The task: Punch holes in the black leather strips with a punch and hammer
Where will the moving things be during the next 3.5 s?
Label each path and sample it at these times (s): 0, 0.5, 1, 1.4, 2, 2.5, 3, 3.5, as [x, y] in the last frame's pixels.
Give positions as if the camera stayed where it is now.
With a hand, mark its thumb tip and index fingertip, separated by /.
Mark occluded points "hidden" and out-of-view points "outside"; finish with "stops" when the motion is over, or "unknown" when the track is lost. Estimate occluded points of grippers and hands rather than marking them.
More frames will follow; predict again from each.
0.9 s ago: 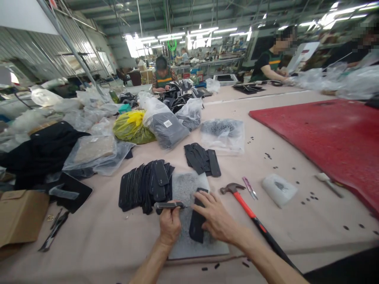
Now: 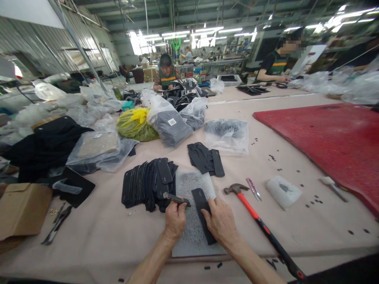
metal hole punch: [176, 199] [190, 187] [194, 189] [194, 189] [191, 187] [196, 188] [198, 189] [201, 189]
left hand: [183, 202]/[186, 200] [195, 191]/[198, 190] [199, 192]/[202, 190] [200, 192]/[203, 191] [199, 191]/[202, 190] [200, 192]/[203, 190] [200, 193]/[203, 190] [200, 194]/[204, 194]
right hand: [206, 208]/[207, 203] [199, 223]/[205, 205] [201, 223]/[206, 204] [198, 222]/[207, 203] [198, 222]/[207, 203] [197, 223]/[207, 203] [238, 214]/[239, 204] [245, 219]/[249, 226]

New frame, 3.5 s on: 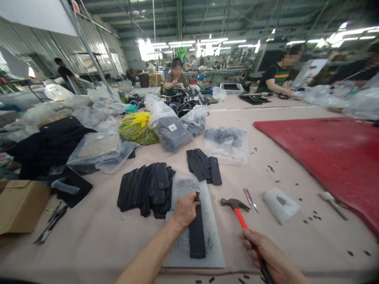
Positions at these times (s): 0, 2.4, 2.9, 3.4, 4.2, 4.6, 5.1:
metal hole punch: [197, 197] hidden hidden [193, 193] [183, 188] stops
red and black claw hammer: [249, 235] hidden hidden [251, 225] stops
black leather strip: [197, 230] hidden hidden [196, 216] [197, 225] [197, 227] [197, 224]

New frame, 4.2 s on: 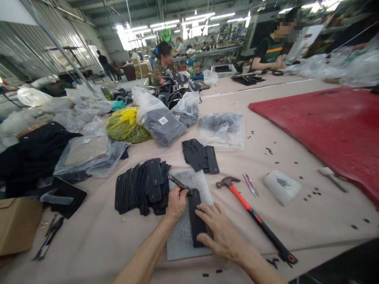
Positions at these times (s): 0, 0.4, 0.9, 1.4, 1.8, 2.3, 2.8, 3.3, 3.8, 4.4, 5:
metal hole punch: [179, 184] [182, 183] [181, 183] [180, 182] [173, 185] [176, 202] [179, 205] [179, 205] [178, 206] [186, 207] [188, 205]
black leather strip: [197, 219] [198, 220] [197, 217] [197, 217] [193, 202] [190, 197] stops
left hand: [185, 189]/[188, 189] [185, 189]/[188, 190] [185, 190]/[188, 190] [186, 189]/[188, 189] [182, 191]/[185, 190] [184, 208]/[189, 205] [188, 210]/[192, 207] [188, 209]/[192, 206] [190, 209]/[192, 206] [191, 210]/[195, 206] [192, 210]/[196, 206]
right hand: [200, 232]/[195, 211] [199, 196]/[195, 194] [229, 233]/[227, 237] [253, 264]/[252, 255] [200, 224]/[195, 206] [202, 217]/[195, 203] stops

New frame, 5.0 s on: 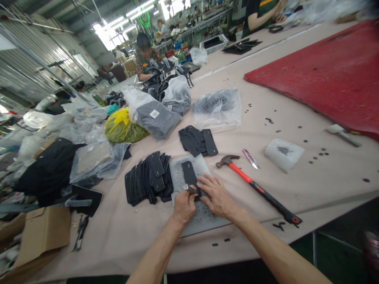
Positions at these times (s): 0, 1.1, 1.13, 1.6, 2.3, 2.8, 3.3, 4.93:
metal hole punch: [189, 189] [194, 188] [194, 187] [194, 187] [194, 189] [191, 188] [175, 182] [177, 182]
red and black claw hammer: [255, 185] [248, 169] [254, 165] [273, 167] [256, 186] [256, 189] stops
left hand: [193, 193]/[197, 189] [192, 195]/[194, 196] [192, 195]/[194, 196] [192, 196]/[195, 196] [193, 196]/[195, 196] [192, 195]/[196, 191] [181, 185]/[184, 183] [180, 188]/[184, 185]
right hand: [205, 197]/[196, 185] [238, 179]/[241, 188] [238, 182]/[242, 189] [241, 205]/[247, 208] [252, 199]/[266, 209] [202, 200]/[196, 187] [201, 199]/[195, 193] unknown

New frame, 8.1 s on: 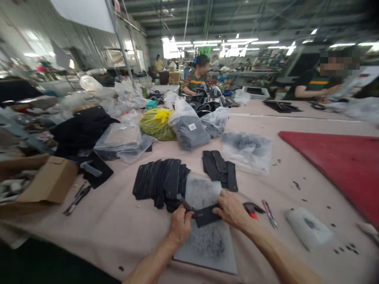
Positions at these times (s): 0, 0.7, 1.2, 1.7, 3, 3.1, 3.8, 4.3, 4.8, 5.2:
metal hole punch: [185, 205] [189, 203] [201, 198] [203, 200] [209, 202] [211, 201] [213, 199] [212, 201] stops
red and black claw hammer: [253, 215] [253, 215] [253, 215] [253, 215] [253, 215] [268, 234] [277, 221] [273, 223] [280, 230] [270, 247]
black leather strip: [208, 215] [208, 234] [207, 224] [207, 220] [209, 238] stops
left hand: [190, 211]/[193, 208] [194, 208]/[196, 206] [204, 203]/[207, 203] [208, 205]/[210, 204] [208, 206]/[211, 206] stops
right hand: [216, 209]/[220, 206] [216, 227]/[218, 235] [209, 229]/[210, 217] [212, 229]/[211, 216] [237, 236]/[239, 222] [258, 242]/[260, 232] [273, 227]/[277, 237] [276, 227]/[286, 241] [276, 234]/[284, 251] [231, 242]/[231, 220]

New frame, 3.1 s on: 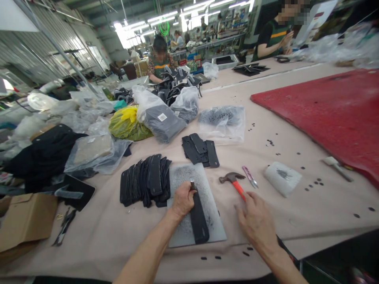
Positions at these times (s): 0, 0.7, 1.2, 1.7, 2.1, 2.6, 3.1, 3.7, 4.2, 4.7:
metal hole punch: [193, 185] [194, 183] [193, 185] [192, 185] [192, 186] [179, 182] [172, 191] [182, 193] [185, 195] [190, 197]
red and black claw hammer: [245, 197] [240, 185] [235, 190] [249, 191] [251, 206] stops
black leather strip: [198, 217] [198, 217] [198, 217] [198, 217] [198, 217] [196, 215] [197, 204] [193, 188] stops
left hand: [192, 191]/[194, 191] [191, 192]/[193, 193] [191, 191]/[193, 193] [191, 191]/[193, 193] [191, 191]/[193, 192] [184, 187]/[186, 188] [181, 193]/[184, 192] [189, 199]/[193, 197] [191, 200]/[195, 197] [194, 202]/[199, 199]
right hand: [238, 207]/[239, 197] [232, 194]/[240, 201] [230, 196]/[242, 204] [242, 198]/[252, 209] [215, 216]/[212, 196] [200, 228]/[194, 205] [200, 226]/[194, 201] [201, 211]/[197, 190] stops

